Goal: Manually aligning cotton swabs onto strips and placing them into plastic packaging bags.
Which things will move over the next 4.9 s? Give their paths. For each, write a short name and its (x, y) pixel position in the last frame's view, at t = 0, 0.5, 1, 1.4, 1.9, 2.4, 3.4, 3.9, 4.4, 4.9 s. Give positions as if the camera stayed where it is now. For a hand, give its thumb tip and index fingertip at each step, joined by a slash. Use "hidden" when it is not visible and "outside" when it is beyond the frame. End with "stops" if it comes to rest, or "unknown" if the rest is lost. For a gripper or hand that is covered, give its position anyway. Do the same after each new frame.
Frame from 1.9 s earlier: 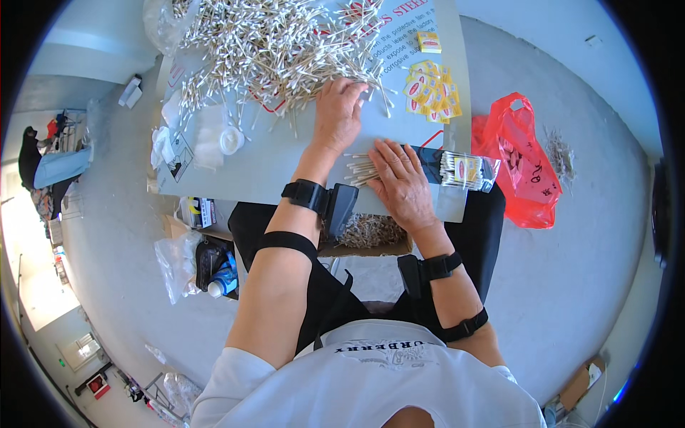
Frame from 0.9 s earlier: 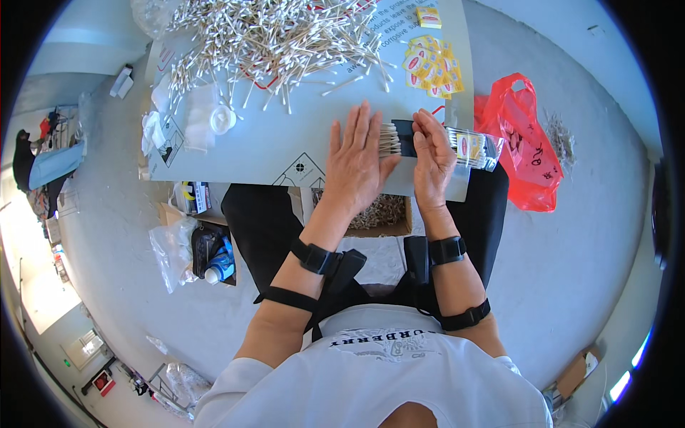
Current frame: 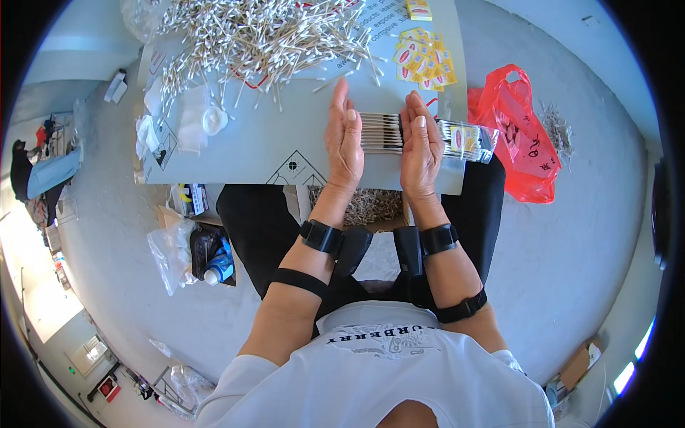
first bunch of cotton swabs: (381, 133) (386, 132) (385, 132) (385, 132) (396, 133) (418, 130) (439, 136) stops
left hand: (359, 112)/(342, 83) (394, 163)/(378, 112) (360, 120)/(333, 89) (342, 111)/(335, 87) (399, 159)/(385, 110) (417, 154)/(399, 108) (440, 161)/(428, 115) (434, 159)/(425, 114) stops
right hand: (418, 116)/(413, 95) (403, 151)/(398, 129) (416, 113)/(413, 95) (418, 117)/(420, 95) (406, 149)/(398, 117) (445, 143)/(459, 112) (445, 155)/(459, 114) (444, 156)/(458, 115) unknown

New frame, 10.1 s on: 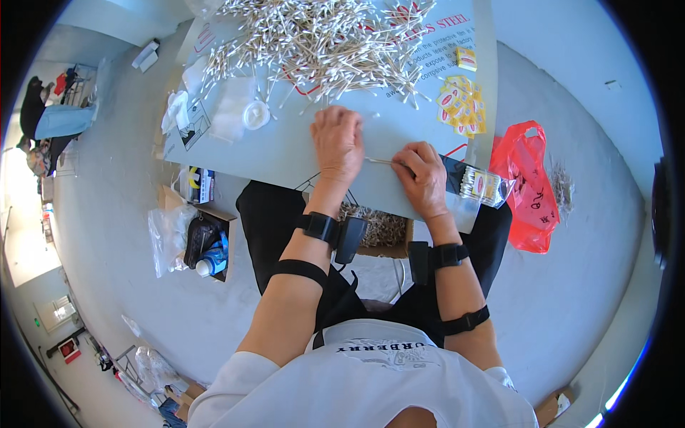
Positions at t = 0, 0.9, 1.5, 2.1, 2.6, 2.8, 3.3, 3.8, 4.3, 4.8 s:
left hand: (357, 130)/(357, 118) (340, 153)/(339, 150) (340, 113)/(332, 113) (347, 112)/(337, 105) (344, 104)/(337, 97) (343, 102)/(333, 91) (328, 92)/(327, 84) (351, 118)/(350, 115) (372, 133)/(373, 131) (381, 148)/(382, 145)
right hand: (393, 169)/(397, 157) (396, 169)/(401, 157) (394, 172)/(397, 153) (392, 172)/(405, 136) (385, 174)/(385, 144) (387, 173)/(389, 145) (387, 172)/(390, 147) (387, 171)/(391, 147) (387, 173)/(390, 151) (390, 169)/(397, 145)

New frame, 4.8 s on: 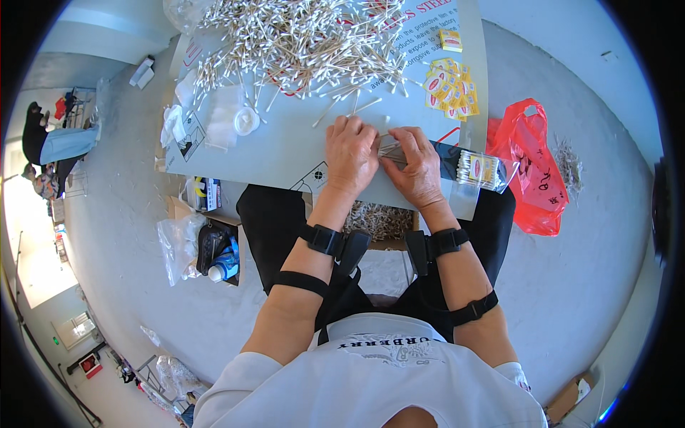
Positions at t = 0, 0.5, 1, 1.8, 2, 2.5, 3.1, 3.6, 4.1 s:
second bunch of cotton swabs: (390, 151) (388, 146) (391, 148) (378, 146) (377, 144) (382, 144) (379, 142) (387, 140) (384, 148)
left hand: (373, 140)/(373, 138) (371, 129)/(370, 125) (372, 134)/(371, 127) (354, 98)/(351, 93) (349, 101)/(348, 99) (366, 110)/(377, 103) (362, 145)/(366, 124) (398, 144)/(370, 107) (394, 162)/(381, 122)
right hand: (384, 161)/(388, 136) (385, 163)/(388, 135) (385, 162)/(391, 134) (384, 163)/(390, 137) (384, 162)/(390, 137) (383, 161)/(389, 139) (386, 161)/(394, 143) (423, 140)/(423, 127) (391, 110)/(396, 111)

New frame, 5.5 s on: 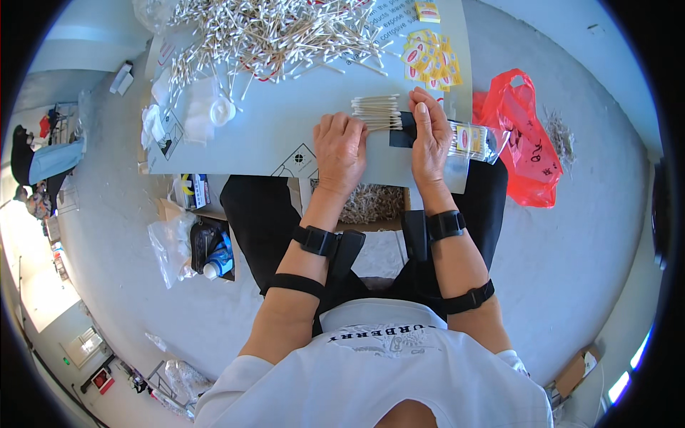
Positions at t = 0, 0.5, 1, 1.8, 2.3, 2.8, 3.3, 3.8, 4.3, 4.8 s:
second bunch of cotton swabs: (377, 113) (381, 119) (379, 122) (379, 122) (377, 122) (380, 122) (380, 122) (377, 127) stops
left hand: (364, 134)/(362, 132) (394, 147)/(365, 102) (335, 101)/(323, 80) (385, 144)/(346, 99) (380, 148)/(346, 105) (334, 93)/(334, 75) (374, 82)/(375, 81) (340, 104)/(336, 84) (374, 151)/(360, 92) (332, 96)/(340, 76)
right hand: (421, 103)/(413, 95) (424, 104)/(412, 95) (428, 104)/(419, 85) (405, 116)/(405, 109) (401, 115)/(403, 113) (413, 135)/(416, 134) (400, 159)/(402, 154) (416, 110)/(413, 91) (428, 110)/(416, 92) (427, 105)/(417, 87)

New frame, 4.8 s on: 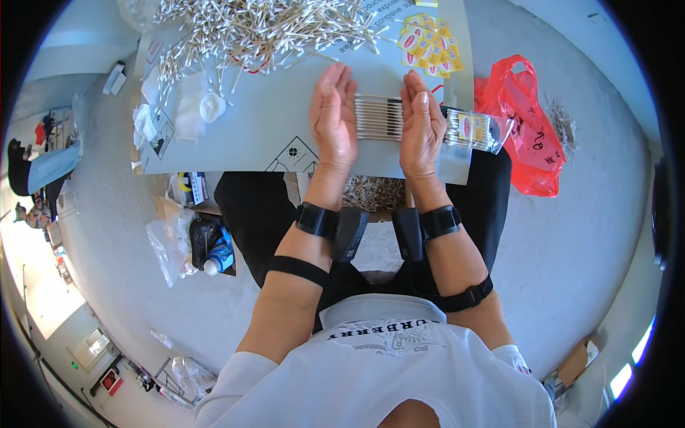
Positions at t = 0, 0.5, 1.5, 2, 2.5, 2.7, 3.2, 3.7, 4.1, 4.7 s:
second bunch of cotton swabs: (378, 118) (384, 119) (387, 117) (390, 116) (400, 115) (417, 117) (442, 123) (447, 125) (438, 123) (455, 125)
left hand: (326, 85)/(333, 64) (390, 148)/(376, 96) (395, 148)/(380, 96) (395, 146)/(381, 97) (406, 142)/(386, 93) (425, 144)/(404, 94) (451, 151)/(431, 102) (453, 153)/(441, 104) (435, 121)/(413, 80) (445, 111)/(432, 81)
right hand: (426, 92)/(415, 74) (409, 135)/(406, 93) (414, 156)/(405, 129) (404, 136)/(399, 108) (462, 131)/(469, 103) (463, 131)/(468, 103) (463, 130)/(468, 102) (463, 129)/(466, 103) (500, 124)/(505, 109) (486, 116)/(469, 106)

